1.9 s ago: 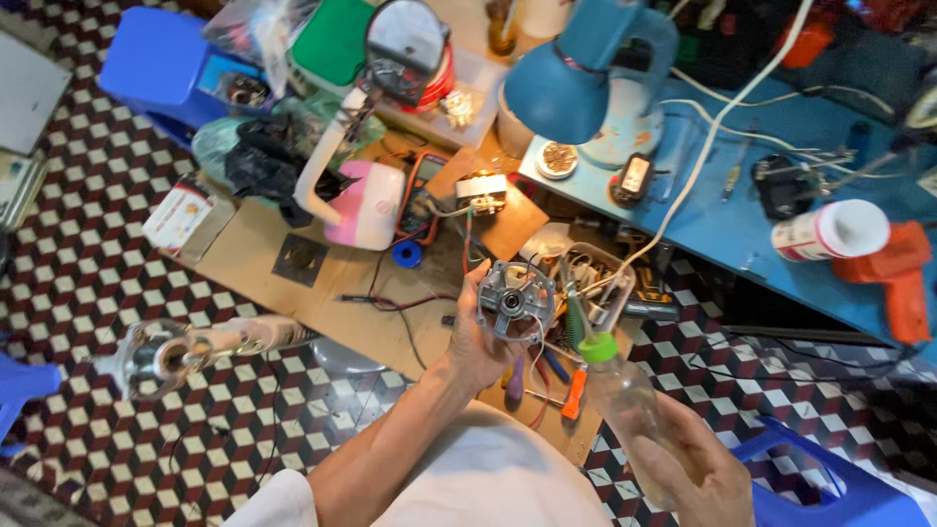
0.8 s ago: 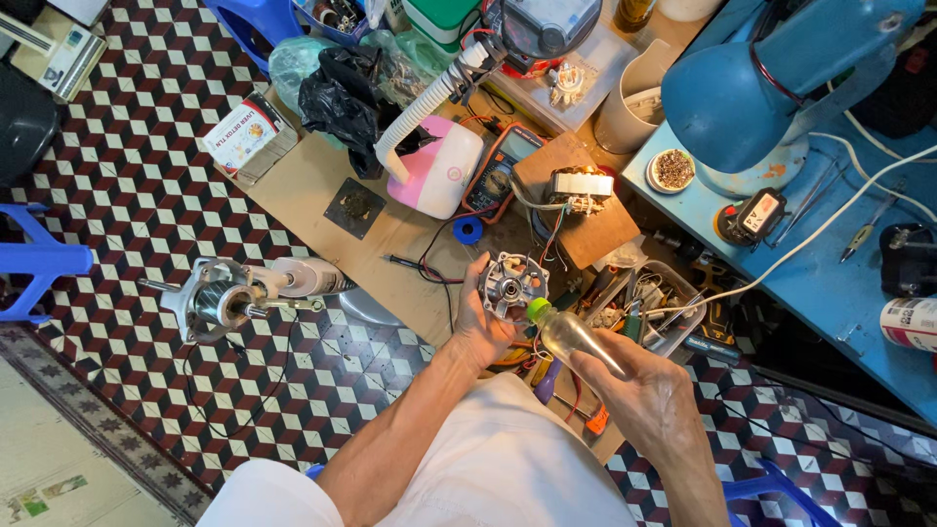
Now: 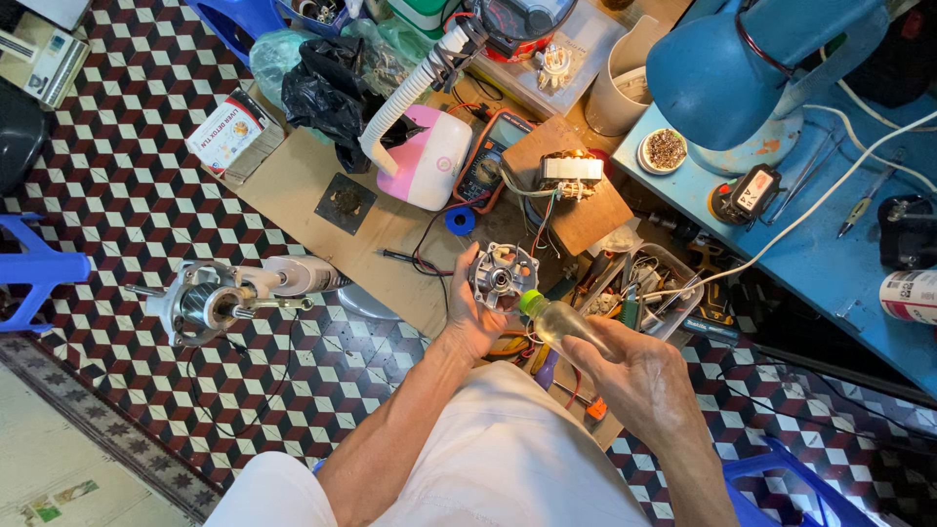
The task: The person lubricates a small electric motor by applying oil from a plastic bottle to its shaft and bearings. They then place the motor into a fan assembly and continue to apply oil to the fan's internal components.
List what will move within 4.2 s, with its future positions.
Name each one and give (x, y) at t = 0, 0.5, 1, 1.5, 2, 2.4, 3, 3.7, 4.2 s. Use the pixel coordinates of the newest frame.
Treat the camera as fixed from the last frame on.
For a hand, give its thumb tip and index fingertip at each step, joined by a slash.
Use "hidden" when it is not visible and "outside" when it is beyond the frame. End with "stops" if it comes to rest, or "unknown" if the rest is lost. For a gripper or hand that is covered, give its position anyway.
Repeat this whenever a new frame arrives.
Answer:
clear plastic oil bottle with green cap: (570, 331) (586, 325) (607, 312) (615, 314) stops
round metal motor housing with wires: (502, 277) (502, 276) (517, 278) stops
left hand: (472, 247)/(509, 255) (472, 249)/(509, 256) (490, 249)/(527, 257) stops
right hand: (567, 345)/(584, 331) (583, 336)/(620, 306) (568, 329)/(621, 287) (571, 325)/(608, 294) (568, 325)/(600, 298) (565, 328)/(604, 298) (571, 326)/(599, 301) stops

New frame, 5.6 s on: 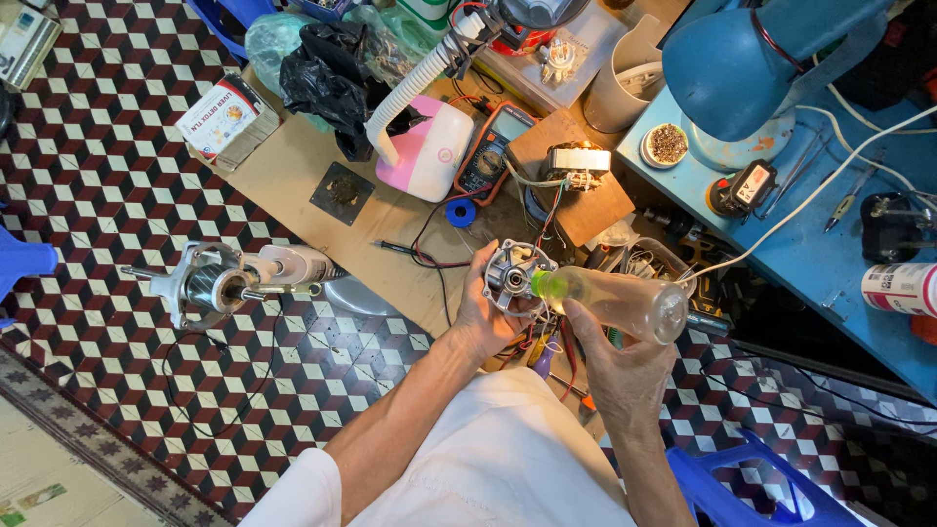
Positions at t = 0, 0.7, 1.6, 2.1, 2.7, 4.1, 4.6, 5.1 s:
clear plastic oil bottle with green cap: (616, 302) (616, 304) (624, 306) (700, 316) (781, 216) outside outside hidden
round metal motor housing with wires: (517, 278) (515, 275) (511, 286) (487, 270) (432, 271) hidden hidden (489, 252)
left hand: (490, 244)/(530, 258) (487, 242)/(526, 254) (485, 237)/(525, 241) (460, 226)/(498, 235) (404, 237)/(443, 243) unknown
right hand: (572, 311)/(595, 290) (573, 315)/(594, 294) (576, 319)/(596, 294) (703, 314)/(686, 298) (815, 209)/(726, 203) outside outside unknown

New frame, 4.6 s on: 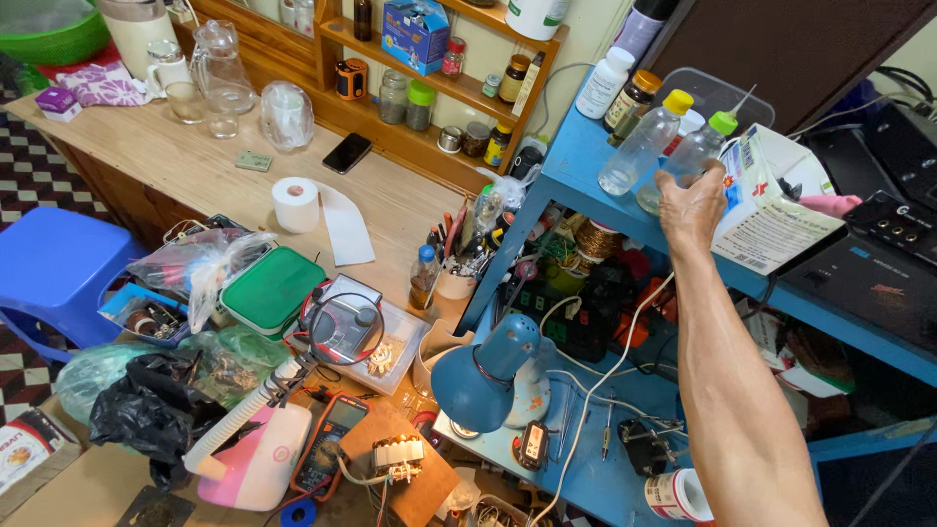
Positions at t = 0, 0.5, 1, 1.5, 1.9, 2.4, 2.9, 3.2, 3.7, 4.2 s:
left hand: (343, 445)/(384, 447) outside outside outside outside outside outside outside outside outside

